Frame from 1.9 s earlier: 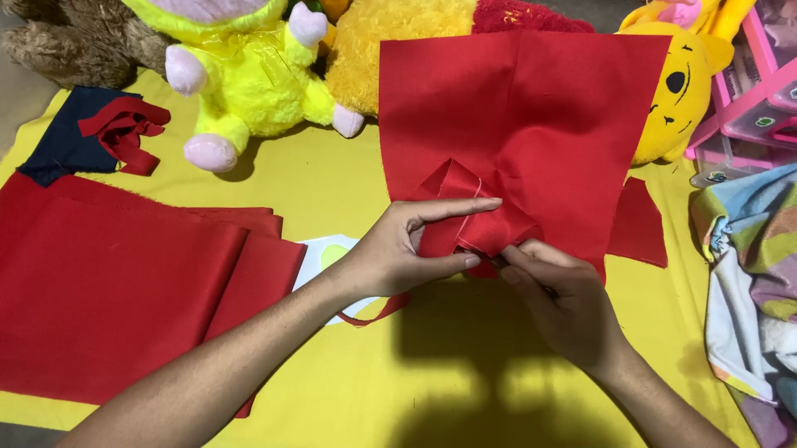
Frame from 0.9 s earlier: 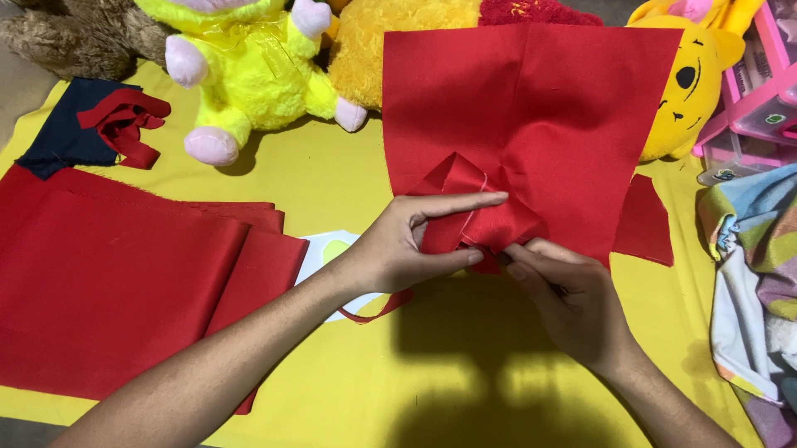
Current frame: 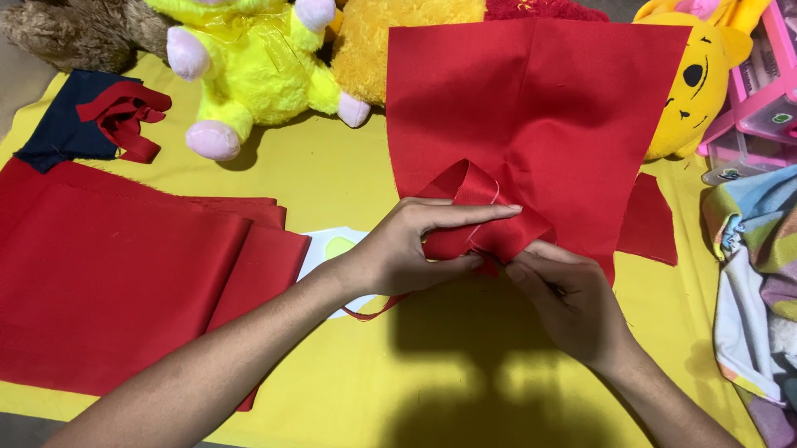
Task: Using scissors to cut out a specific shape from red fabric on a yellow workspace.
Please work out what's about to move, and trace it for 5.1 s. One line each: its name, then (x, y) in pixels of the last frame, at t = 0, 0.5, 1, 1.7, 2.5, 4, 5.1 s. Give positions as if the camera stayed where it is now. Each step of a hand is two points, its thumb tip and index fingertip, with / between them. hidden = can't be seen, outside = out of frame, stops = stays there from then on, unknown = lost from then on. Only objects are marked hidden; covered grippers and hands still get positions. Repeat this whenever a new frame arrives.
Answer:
green-handled thread snips: hidden hidden hidden hidden hidden (502, 248) (566, 238)
left hand: (480, 262)/(511, 208) (477, 258)/(509, 207) (475, 260)/(512, 207) (470, 260)/(511, 212) (465, 257)/(512, 212) (471, 244)/(506, 176) (455, 178)/(473, 139)
right hand: (513, 264)/(518, 298) (514, 260)/(524, 300) (506, 252)/(520, 290) (507, 266)/(504, 282) (504, 258)/(520, 296) (521, 255)/(501, 252) (542, 234)/(519, 223)

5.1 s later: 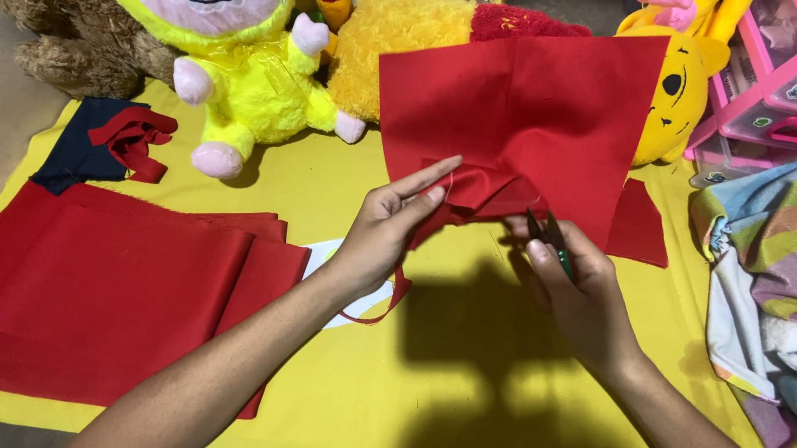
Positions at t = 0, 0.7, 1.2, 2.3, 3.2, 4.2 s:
green-handled thread snips: (553, 243) (599, 217) (504, 257) (498, 252) stops
left hand: (445, 188)/(461, 151) (466, 256)/(492, 220) (470, 239)/(479, 178) (487, 258)/(484, 175) (486, 258)/(483, 174) (490, 269)/(492, 182)
right hand: (530, 239)/(508, 229) (582, 217)/(552, 197) (506, 273)/(485, 234) (506, 266)/(495, 241) (507, 265)/(496, 238) (509, 262)/(529, 305)

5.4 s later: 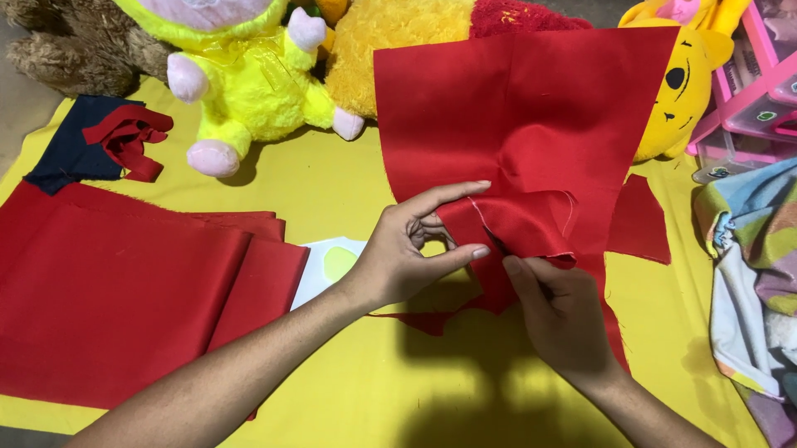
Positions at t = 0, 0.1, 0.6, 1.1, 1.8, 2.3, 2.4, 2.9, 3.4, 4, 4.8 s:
red fabric sheet with chalk outline: (513, 162) (512, 161) (511, 160) (511, 161) (511, 161) (509, 162) (509, 163) (508, 163) (509, 161) (512, 152) (484, 156)
green-handled thread snips: (501, 246) (499, 247) (501, 246) (499, 246) (499, 247) (497, 248) (497, 247) (502, 248) (497, 243) (533, 240) (586, 234)
left hand: (485, 254)/(487, 188) (484, 253)/(485, 188) (476, 236)/(481, 189) (479, 243)/(480, 179) (482, 252)/(485, 184) (482, 258)/(492, 190) (485, 263)/(497, 191) (487, 270)/(499, 187) (473, 233)/(480, 175) (451, 203)/(462, 178) (443, 191)/(425, 117)
right hand: (511, 262)/(536, 307) (510, 261)/(538, 308) (512, 259)/(541, 306) (509, 259)/(544, 308) (510, 259)/(539, 311) (511, 262)/(541, 313) (510, 259)/(540, 308) (513, 259)/(533, 303) (507, 266)/(526, 309) (523, 261)/(517, 226) (570, 233)/(535, 216)

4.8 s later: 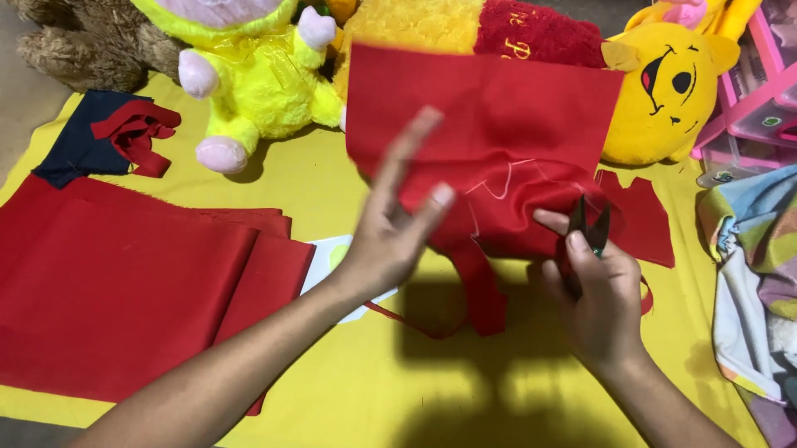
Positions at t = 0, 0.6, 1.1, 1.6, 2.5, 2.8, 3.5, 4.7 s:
green-handled thread snips: (589, 234) (535, 233) (493, 232) (489, 229) (494, 228) (495, 227) (496, 226) (491, 232)
left hand: (449, 189)/(432, 115) (465, 209)/(464, 161) (472, 214)/(452, 157) (469, 217)/(458, 158) (477, 221)/(464, 162) stops
right hand: (573, 233)/(538, 216) (542, 271)/(530, 248) (508, 243)/(494, 277) (496, 245)/(493, 291) (499, 245)/(494, 286) (500, 244)/(494, 285) (503, 245)/(504, 293) (497, 245)/(500, 288)

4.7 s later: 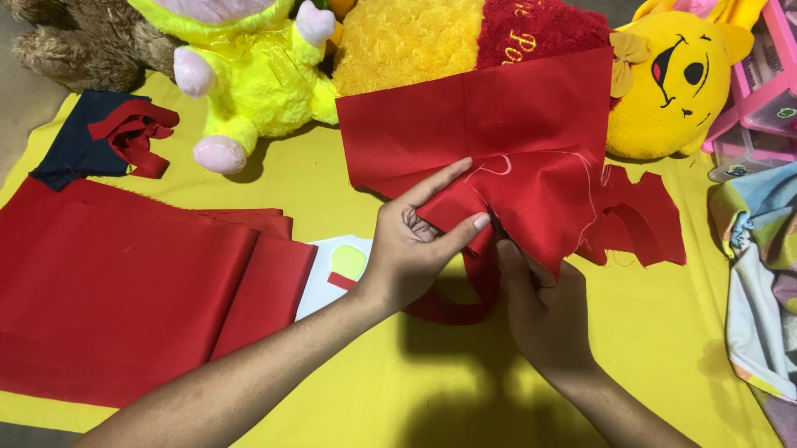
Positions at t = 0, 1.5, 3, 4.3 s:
green-handled thread snips: (499, 231) (501, 234) (481, 239) (595, 234)
left hand: (484, 220)/(468, 163) (492, 242)/(489, 165) (437, 191)/(449, 134) (435, 172)/(447, 133)
right hand: (505, 245)/(509, 289) (513, 247)/(505, 263) (504, 264)/(512, 313) (534, 229)/(573, 256)

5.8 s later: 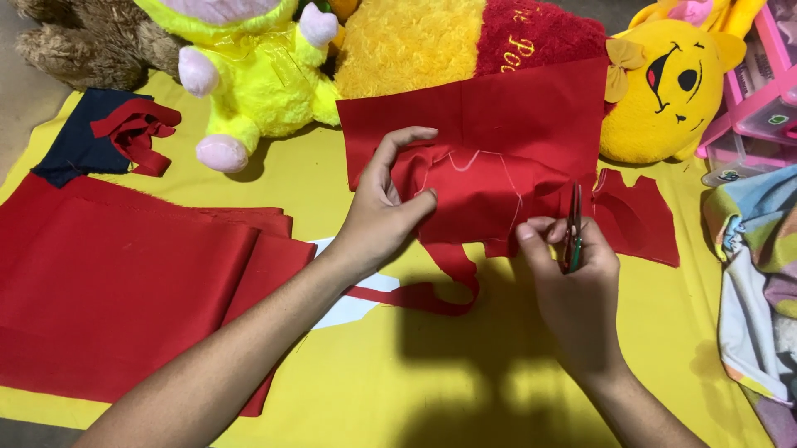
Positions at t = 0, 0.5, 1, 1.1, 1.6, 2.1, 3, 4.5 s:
red fabric sheet with chalk outline: (481, 156) (485, 153) (481, 155) (481, 153) (479, 153) (483, 154) (475, 245) (420, 280)
green-handled thread snips: (574, 233) (600, 226) (608, 211) (602, 212) (577, 229) (507, 243) (513, 295) (611, 203)
left hand: (425, 196)/(432, 130) (422, 178)/(402, 181) (500, 260)/(478, 246) (481, 230)/(438, 206) (474, 213)/(482, 184) (479, 215)/(473, 149) (449, 213)/(507, 221) (345, 214)/(331, 186)
right hand: (524, 227)/(547, 243) (539, 219)/(565, 235) (565, 211)/(575, 229) (556, 214)/(572, 226) (543, 236)/(550, 267) (511, 260)/(474, 252) (508, 269)/(505, 267) (571, 188)/(569, 210)

